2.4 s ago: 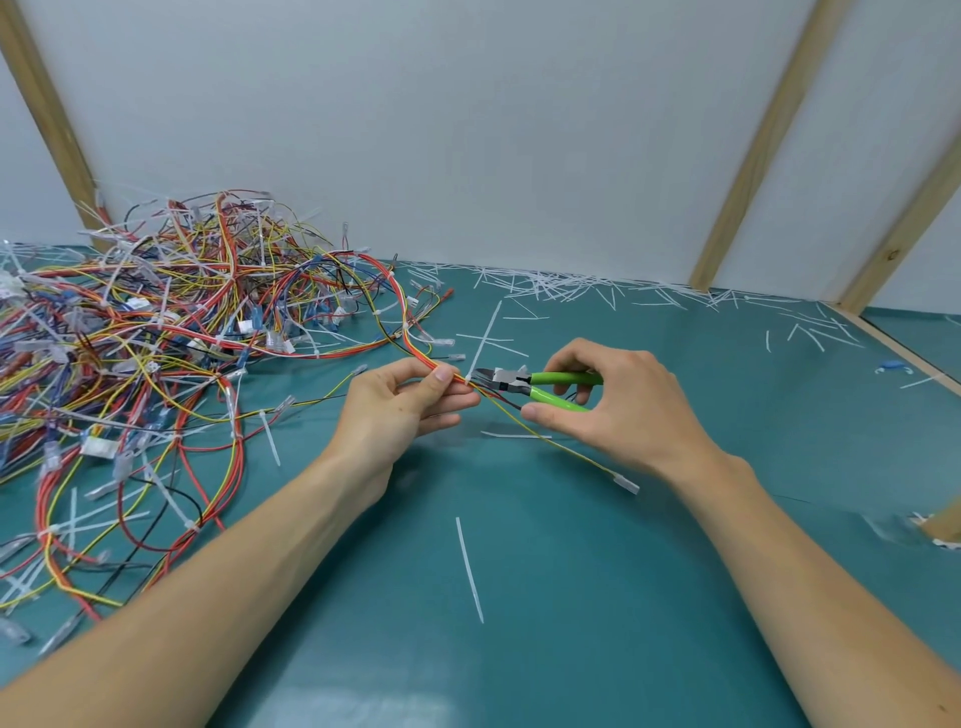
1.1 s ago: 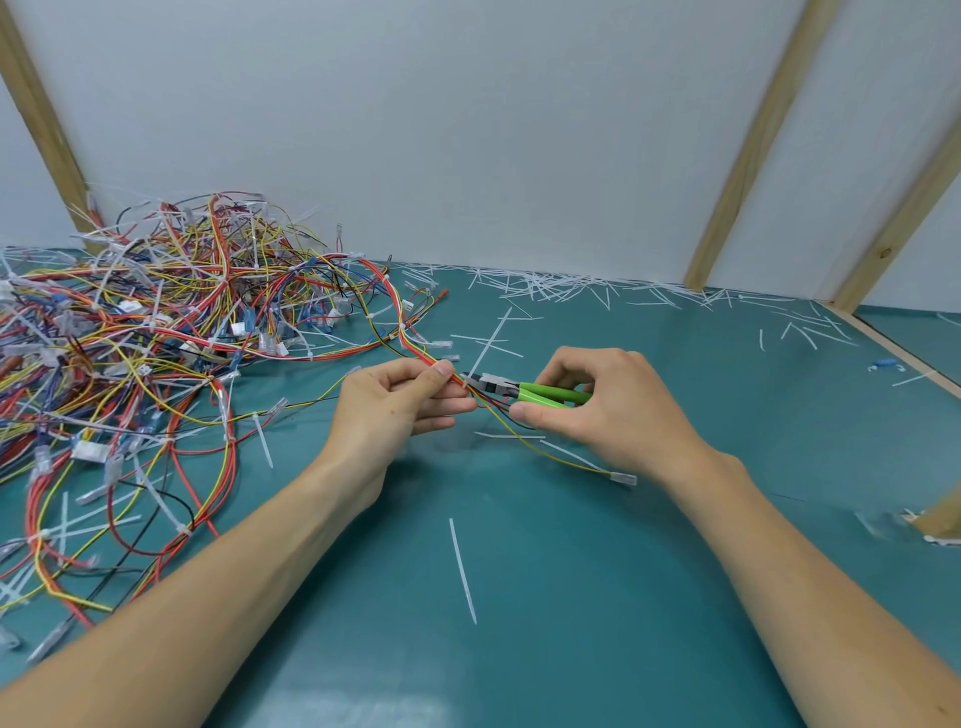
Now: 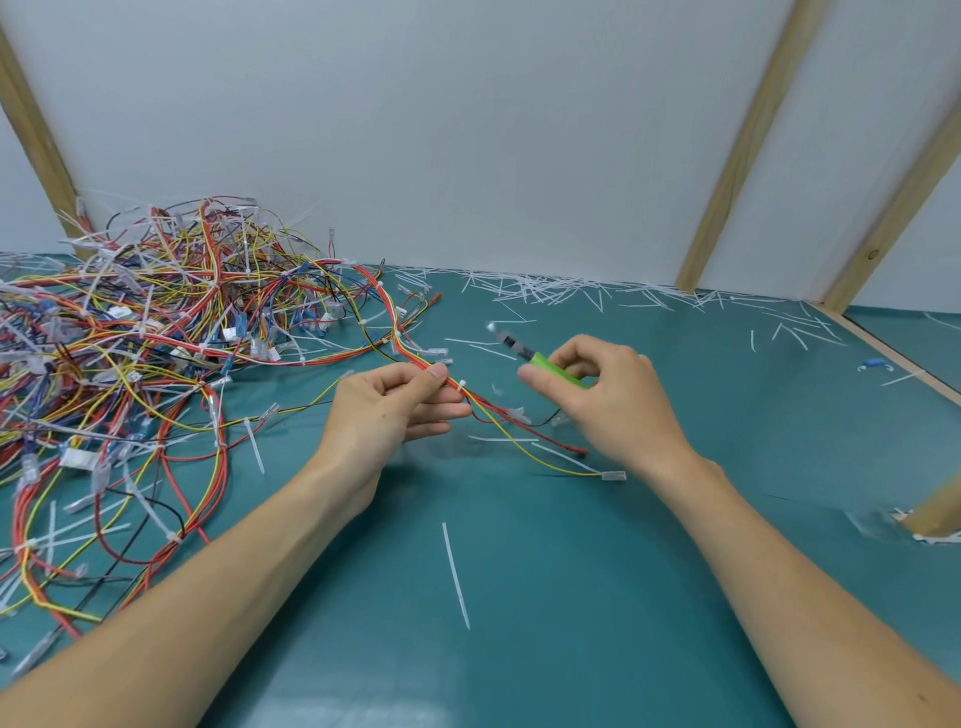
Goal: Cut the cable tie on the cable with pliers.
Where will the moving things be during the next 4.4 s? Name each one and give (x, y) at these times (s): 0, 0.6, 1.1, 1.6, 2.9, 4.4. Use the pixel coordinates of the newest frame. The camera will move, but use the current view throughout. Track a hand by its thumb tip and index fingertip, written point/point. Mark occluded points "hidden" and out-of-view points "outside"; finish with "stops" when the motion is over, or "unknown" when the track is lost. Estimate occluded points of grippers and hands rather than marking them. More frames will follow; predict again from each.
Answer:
green-handled cutting pliers: (544, 365) (582, 324) (518, 368) (532, 356) (659, 301) (528, 356)
red and yellow cable harness: (417, 359) (455, 371) (475, 393) (500, 376) (605, 314) (526, 431)
left hand: (447, 363)/(451, 386) (494, 412)/(487, 432) (535, 474)/(526, 492) (530, 449)/(516, 477) (404, 398)/(412, 363) (467, 382)/(481, 345)
right hand: (522, 368)/(549, 382) (547, 342)/(557, 346) (485, 404)/(510, 392) (496, 398)/(518, 380) (630, 322)/(648, 315) (493, 379)/(510, 372)

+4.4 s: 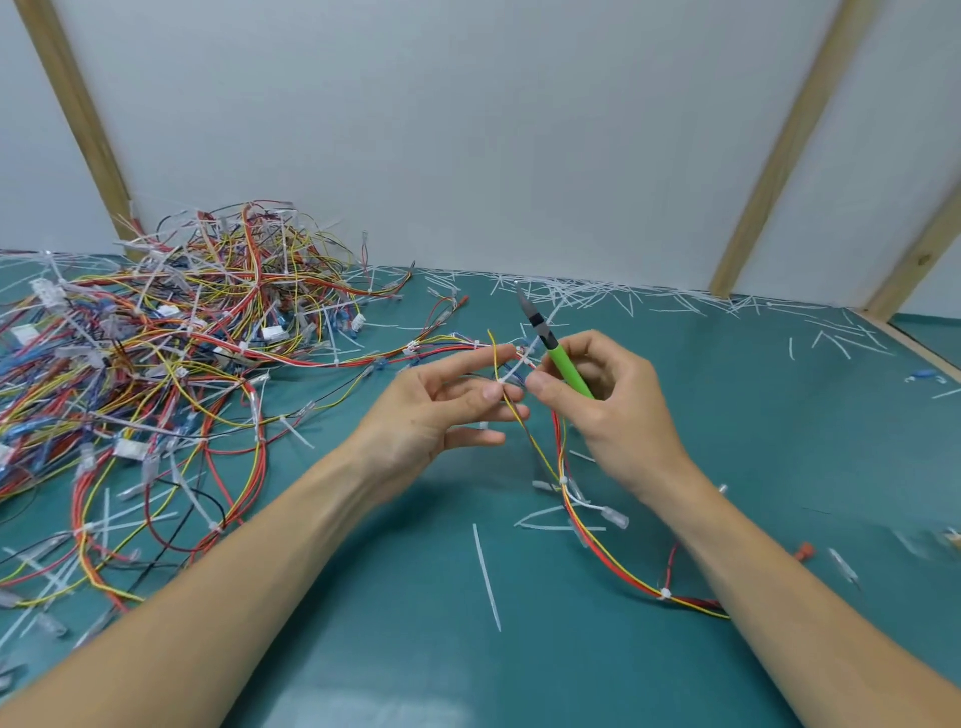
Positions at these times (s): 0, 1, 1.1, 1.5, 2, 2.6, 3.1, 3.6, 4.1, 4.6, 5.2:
green-handled cutting pliers: (562, 360) (539, 417) (538, 415) (546, 419) (543, 415) (547, 407) (550, 406) (555, 406) (551, 409) (622, 365) (636, 395)
red and yellow cable harness: (559, 435) (540, 479) (539, 477) (547, 482) (550, 486) (549, 483) (550, 481) (551, 482) (549, 484) (553, 482) (559, 475)
left hand: (501, 385)/(514, 348) (476, 359)/(473, 348) (477, 362)/(474, 350) (487, 376)/(479, 357) (490, 379)/(477, 360) (492, 384)/(476, 364) (490, 383)/(476, 364) (492, 382)/(475, 362) (489, 379)/(474, 359) (450, 373)/(471, 349) (439, 359)/(471, 350)
right hand: (526, 383)/(543, 376) (526, 390)/(524, 428) (525, 388)/(522, 428) (524, 388)/(530, 430) (522, 395)/(549, 439) (521, 394)/(559, 437) (523, 396)/(562, 436) (524, 395)/(560, 434) (523, 398)/(558, 437) (595, 355)/(616, 380) (610, 387)/(632, 378)

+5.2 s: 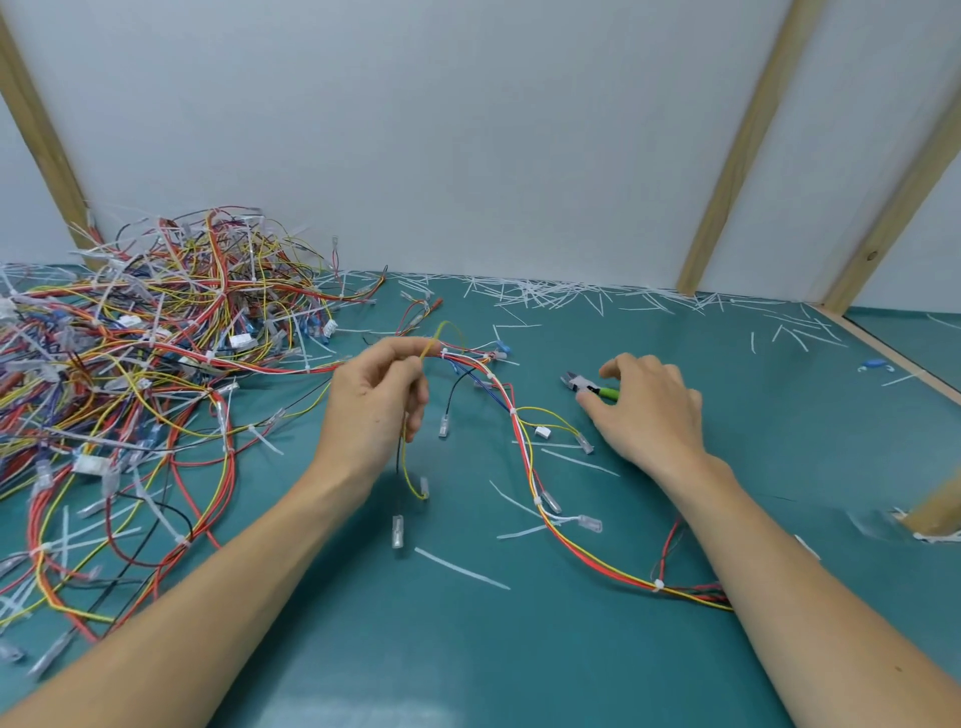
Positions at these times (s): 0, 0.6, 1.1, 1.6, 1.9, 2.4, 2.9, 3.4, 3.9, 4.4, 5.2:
green-handled cutting pliers: (601, 392) (631, 409) stops
red and yellow cable harness: (530, 473) (544, 498) (569, 450) (501, 455) (513, 461) (551, 489) (510, 479) (502, 470) (499, 480) (502, 466) (543, 460)
left hand: (409, 363)/(440, 353) (502, 444)/(537, 447) (411, 343)/(434, 347) (416, 319)/(444, 327) (451, 362)/(459, 361) (470, 440)/(520, 360) (410, 339)/(429, 333) (488, 385)/(485, 372) (476, 381)/(467, 377) (444, 360)/(457, 356) (391, 385)/(402, 358)
right hand: (580, 385)/(601, 376) (505, 414)/(520, 407) (585, 318)/(588, 303) (461, 419)/(445, 400) (503, 365)/(496, 354) (479, 379)/(499, 368) (538, 350)/(531, 385) (508, 369)/(500, 366) (514, 394)/(473, 354) (481, 403)/(481, 423) (509, 367)/(510, 382)

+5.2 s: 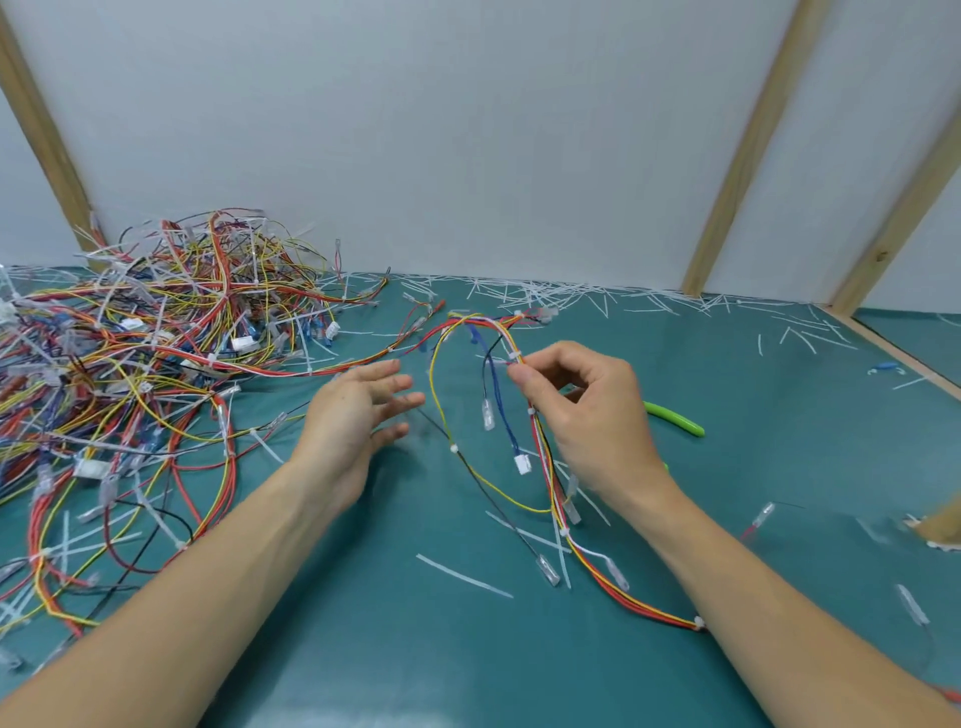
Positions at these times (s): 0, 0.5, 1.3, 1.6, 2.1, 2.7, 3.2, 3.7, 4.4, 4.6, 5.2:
red and yellow cable harness: (547, 465) (540, 479) (472, 450) (461, 437) (471, 412) (393, 373) (465, 265) (510, 302) (409, 518) (402, 527) (510, 446)
left hand: (393, 389)/(404, 361) (516, 439)/(534, 428) (420, 346)/(433, 354) (405, 331)/(422, 334) (471, 368)/(481, 383) (380, 322)/(387, 351) (496, 412)/(509, 417) (460, 375)/(477, 411) (420, 339)/(434, 330) (484, 389)/(502, 393) (515, 420)/(526, 415)
right hand: (512, 370)/(514, 386) (518, 372)/(518, 384) (505, 382)/(478, 406) (475, 427)/(466, 447) (484, 399)/(465, 421) (487, 436)/(461, 440) (534, 363)/(526, 350) (564, 330)/(531, 334) (497, 487)/(484, 508) (539, 339)/(515, 361) (611, 311)/(606, 306)

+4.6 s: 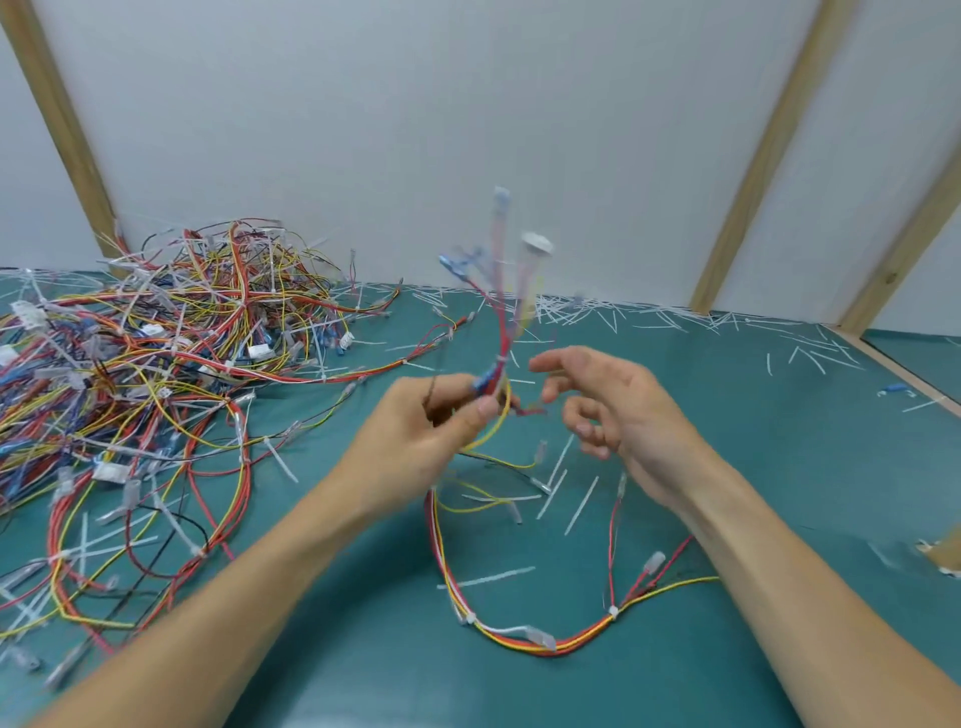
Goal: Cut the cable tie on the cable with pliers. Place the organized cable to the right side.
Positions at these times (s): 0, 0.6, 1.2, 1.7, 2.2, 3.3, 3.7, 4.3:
red and yellow cable harness: (438, 540) (530, 464) (572, 439) (618, 381) (736, 447) (811, 416) stops
red, yellow and white cable harness: hidden hidden hidden hidden hidden hidden (287, 373) (230, 340)
left hand: (499, 403)/(517, 408) (529, 435)/(538, 429) (505, 429)/(553, 406) (536, 459)/(586, 438) (406, 368)/(432, 355) (432, 388)/(441, 376) (343, 390)/(342, 368) (324, 377)/(339, 360)
right hand: (555, 356)/(529, 377) (624, 329)/(619, 324) (577, 352)/(565, 363) (732, 308)/(755, 282) (751, 359)/(740, 331) (489, 361)/(485, 363) (313, 362)/(296, 361) (242, 344)/(268, 360)

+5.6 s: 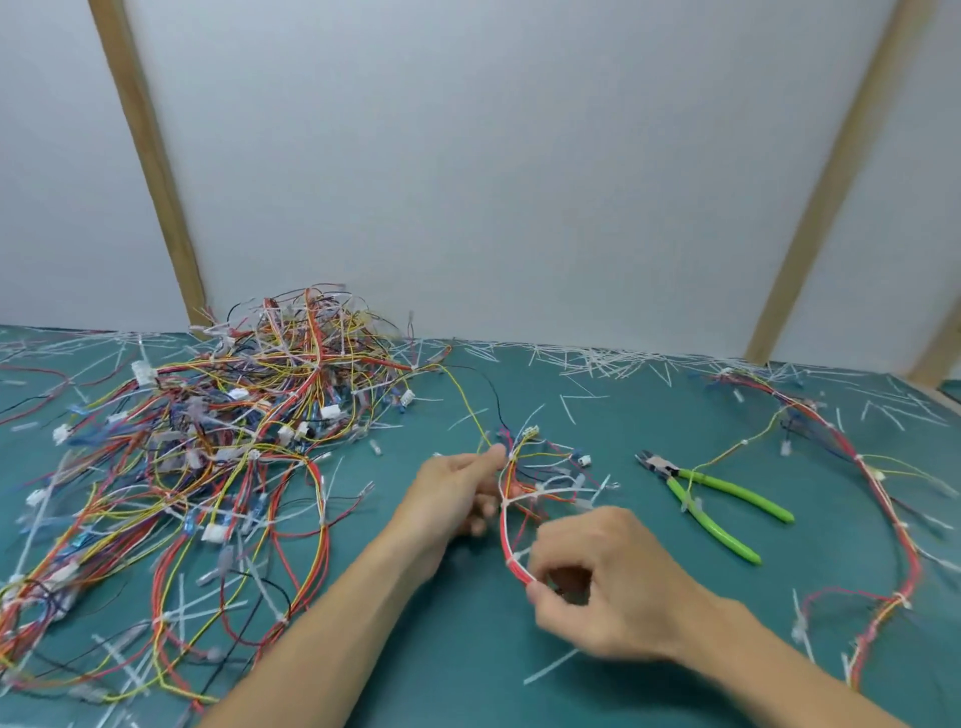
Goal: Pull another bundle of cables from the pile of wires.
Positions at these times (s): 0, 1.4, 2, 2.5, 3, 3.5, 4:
red, yellow and white cable harness: (514, 518) (597, 526) (619, 526) (653, 508) (652, 505) (640, 504) (628, 507)
left hand: (505, 445)/(514, 476) (581, 504)/(580, 503) (478, 449)/(477, 422) (489, 426)/(506, 418) (514, 447)/(517, 448) (506, 449)/(509, 459) (501, 445)/(535, 504)
right hand: (531, 579)/(556, 596) (619, 451)/(584, 453) (636, 447)/(631, 443) (689, 436)/(676, 426) (682, 439)/(672, 428) (674, 439)/(660, 428) (651, 446)/(636, 439)

